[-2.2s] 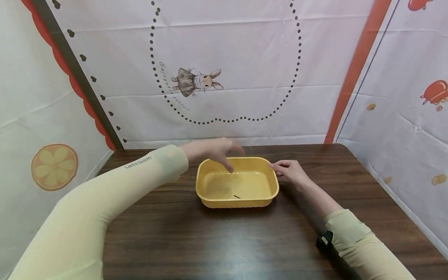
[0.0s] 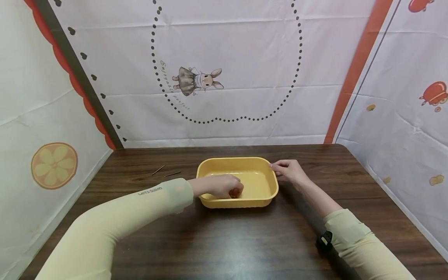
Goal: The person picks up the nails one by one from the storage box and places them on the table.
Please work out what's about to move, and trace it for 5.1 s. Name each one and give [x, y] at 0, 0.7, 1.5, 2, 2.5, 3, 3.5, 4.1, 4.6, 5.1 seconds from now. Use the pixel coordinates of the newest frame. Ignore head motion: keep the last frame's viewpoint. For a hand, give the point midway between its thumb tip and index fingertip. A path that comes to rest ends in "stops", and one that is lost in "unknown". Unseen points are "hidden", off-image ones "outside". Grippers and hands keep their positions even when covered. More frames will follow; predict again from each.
thin metal nail: hidden hidden hidden [233, 185] [227, 169] [208, 148] [187, 132] [168, 132] [156, 144] [148, 153]
left hand: [233, 198] [223, 197] [224, 196] [226, 186] [219, 170] [206, 149] [186, 133] [165, 133] [152, 145] [144, 154]

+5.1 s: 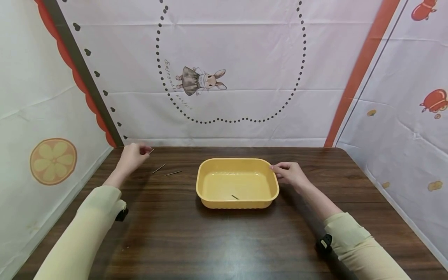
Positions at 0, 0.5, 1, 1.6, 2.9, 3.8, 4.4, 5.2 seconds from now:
thin metal nail: [150, 152] [146, 162] [145, 171] [146, 171] [145, 177] stops
left hand: [145, 152] [142, 162] [140, 168] [139, 170] [148, 144] [176, 125] [189, 128] [194, 154]
right hand: [269, 169] [268, 169] [268, 170] [268, 170] [269, 169] [268, 169] [272, 157] [274, 144]

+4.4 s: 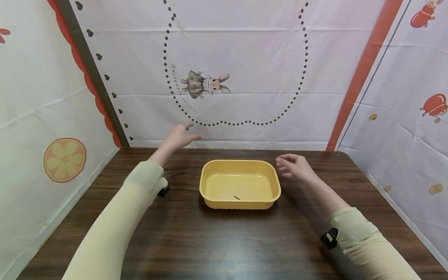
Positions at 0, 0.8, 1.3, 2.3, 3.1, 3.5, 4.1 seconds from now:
left hand: [193, 129] [198, 155] [199, 169] [201, 174] stops
right hand: [274, 159] [276, 146] [278, 139] [270, 127] [248, 135] [239, 147] [237, 179]

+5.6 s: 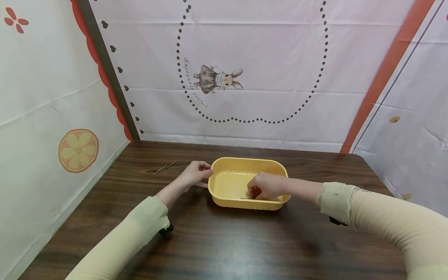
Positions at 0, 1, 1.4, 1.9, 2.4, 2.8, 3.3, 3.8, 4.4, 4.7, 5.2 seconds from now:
thin metal nail: hidden hidden hidden hidden hidden hidden [250, 179] [263, 152] [284, 139] [292, 139] [308, 142]
right hand: [252, 199] [250, 197] [249, 196] [247, 196] [243, 196] [244, 194] [252, 178] [262, 154] [282, 140] [290, 140] [306, 143]

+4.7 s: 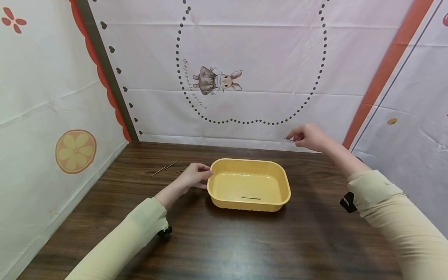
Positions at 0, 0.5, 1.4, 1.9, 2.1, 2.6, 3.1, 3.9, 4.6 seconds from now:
thin metal nail: [293, 140] [307, 143] [318, 163] [318, 171] [318, 173] stops
right hand: [290, 141] [305, 144] [315, 164] [317, 171] [317, 172] [315, 174] [315, 173] [314, 141] [274, 131]

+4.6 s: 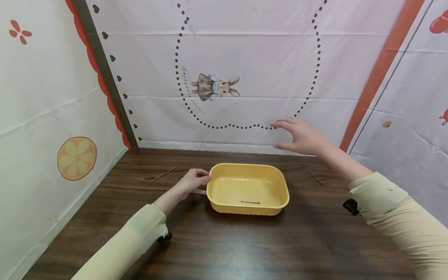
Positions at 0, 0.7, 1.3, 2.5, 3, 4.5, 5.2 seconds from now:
right hand: [271, 135] [254, 152] [246, 180] [242, 203] [243, 204] [245, 201] [245, 200]

